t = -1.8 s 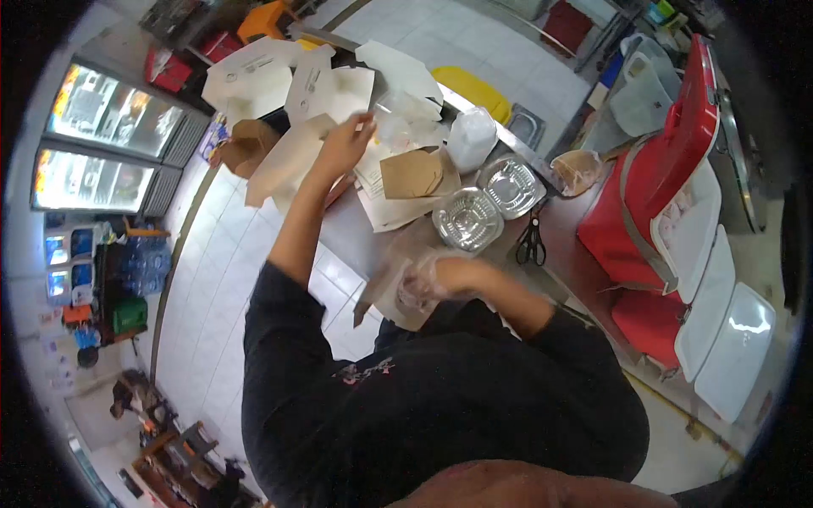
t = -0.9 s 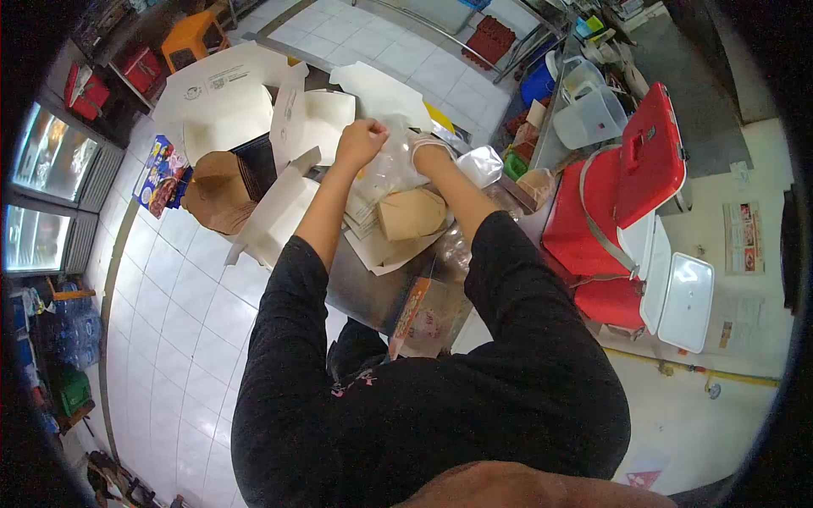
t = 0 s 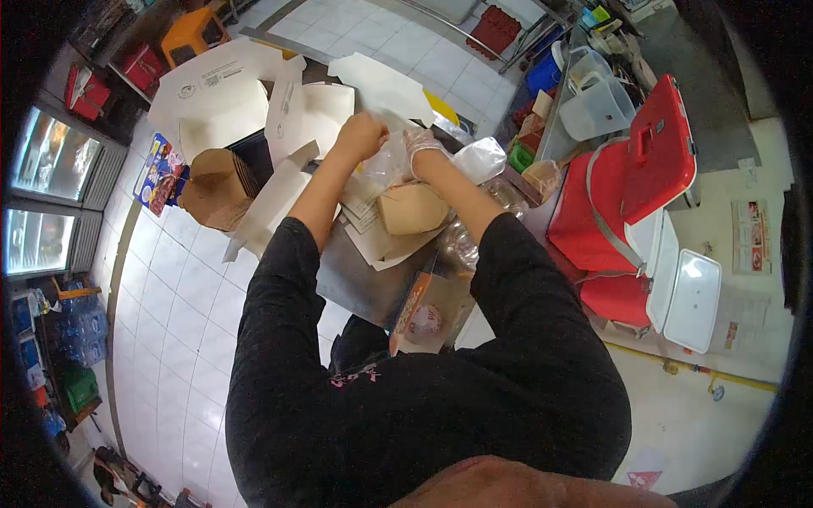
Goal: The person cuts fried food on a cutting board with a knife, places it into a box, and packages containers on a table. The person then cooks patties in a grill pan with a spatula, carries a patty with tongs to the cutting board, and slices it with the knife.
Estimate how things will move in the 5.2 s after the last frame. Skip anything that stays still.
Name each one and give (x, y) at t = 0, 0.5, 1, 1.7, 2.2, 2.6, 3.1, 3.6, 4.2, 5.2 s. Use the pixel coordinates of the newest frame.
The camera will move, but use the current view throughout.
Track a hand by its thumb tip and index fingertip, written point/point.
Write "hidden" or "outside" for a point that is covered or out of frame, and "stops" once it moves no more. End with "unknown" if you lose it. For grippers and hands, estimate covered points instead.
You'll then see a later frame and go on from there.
paper takeout box with rice: (429, 316) (429, 316) (429, 316) (429, 316) (432, 322) (420, 317) (387, 319) outside outside outside
small clear plastic sauce cup: hidden hidden (401, 135) (422, 116) (578, 238) (514, 356) (397, 423) outside outside outside
left hand: (385, 136)/(382, 133) (378, 143)/(383, 136) (380, 140)/(374, 132) (368, 126)/(345, 113) (422, 377)/(401, 321) (386, 328)/(378, 311) (381, 348)/(378, 324) outside outside outside
right hand: (404, 147)/(410, 136) (415, 164)/(415, 141) (400, 154)/(402, 128) (407, 120)/(418, 109) (593, 282)/(583, 273) (523, 377)/(516, 372) (401, 446)/(398, 438) outside outside outside

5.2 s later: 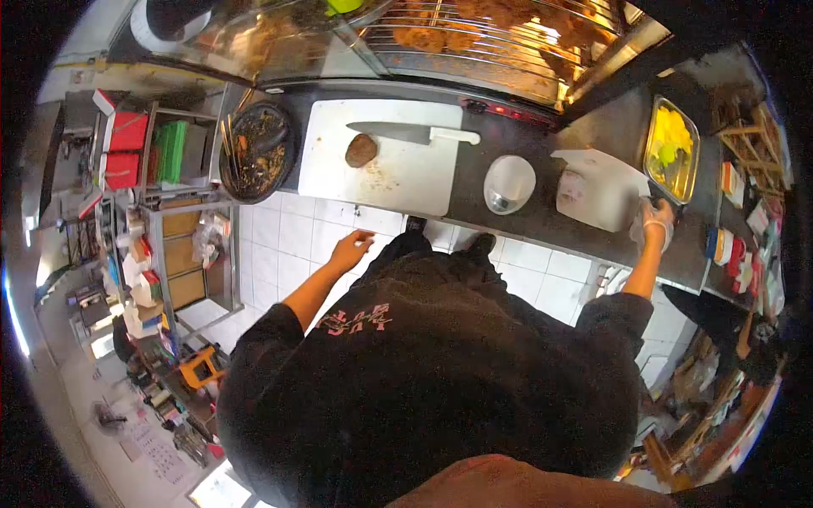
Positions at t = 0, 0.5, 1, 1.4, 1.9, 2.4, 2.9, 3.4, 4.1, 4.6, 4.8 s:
small clear plastic sauce cup: (643, 221) (627, 229) stops
white-handled kitchen knife: (413, 132) (406, 132) (360, 184) (331, 163) (343, 169) (339, 162) (333, 148) (341, 147) (336, 125) (322, 122) (334, 118)
brown cooked patty: (361, 151) (361, 151) (361, 151) (361, 151) (361, 151) (361, 151) (361, 151) (361, 151) (353, 158) (341, 161) (352, 162)
left hand: (372, 241)/(372, 235) (305, 193)/(310, 185) (303, 195)/(309, 188) (294, 180)/(290, 155) (307, 179)/(309, 147) (309, 176)/(310, 143) (306, 167)/(301, 132) (313, 164)/(312, 130) (280, 182)/(267, 155) (278, 202)/(266, 177) (282, 194)/(273, 167)
right hand: (644, 204)/(653, 204) (441, 142)/(441, 127) (378, 221)/(395, 224) (350, 183)/(367, 185) (355, 184)/(376, 186) (349, 174)/(371, 177) (349, 164)/(372, 165) (360, 163)/(383, 163) (344, 164)/(369, 139) (324, 160)/(349, 136) (344, 163)/(364, 144)

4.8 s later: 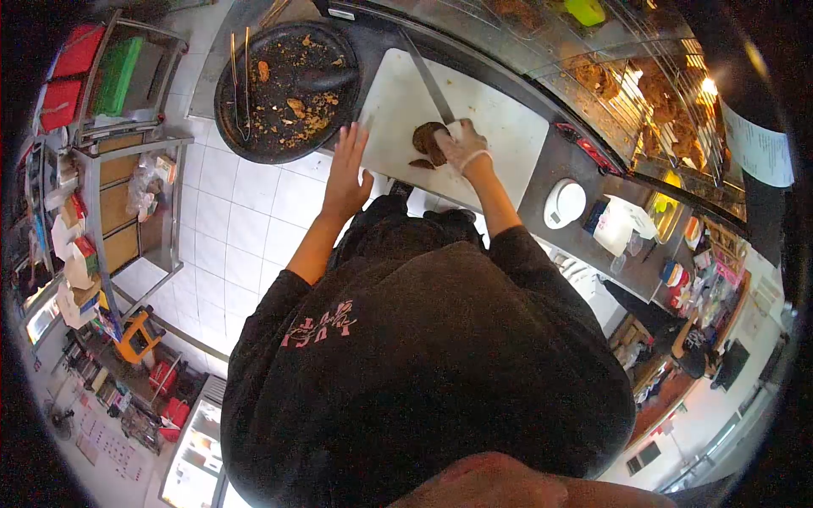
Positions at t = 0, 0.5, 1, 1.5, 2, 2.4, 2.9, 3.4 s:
white-handled kitchen knife: (431, 84) (434, 143) (438, 145) (441, 142) (453, 143) (458, 134) (455, 135) (455, 144)
left hand: (364, 171)/(364, 132) (395, 142)/(419, 107) (399, 135)/(425, 106) unknown
right hand: (440, 146)/(459, 129) (460, 197)/(460, 182) (460, 179)/(464, 188) (460, 174)/(466, 183) (470, 182)/(475, 182) (477, 171)/(483, 179) (482, 186)/(480, 167) (473, 176)/(477, 184)

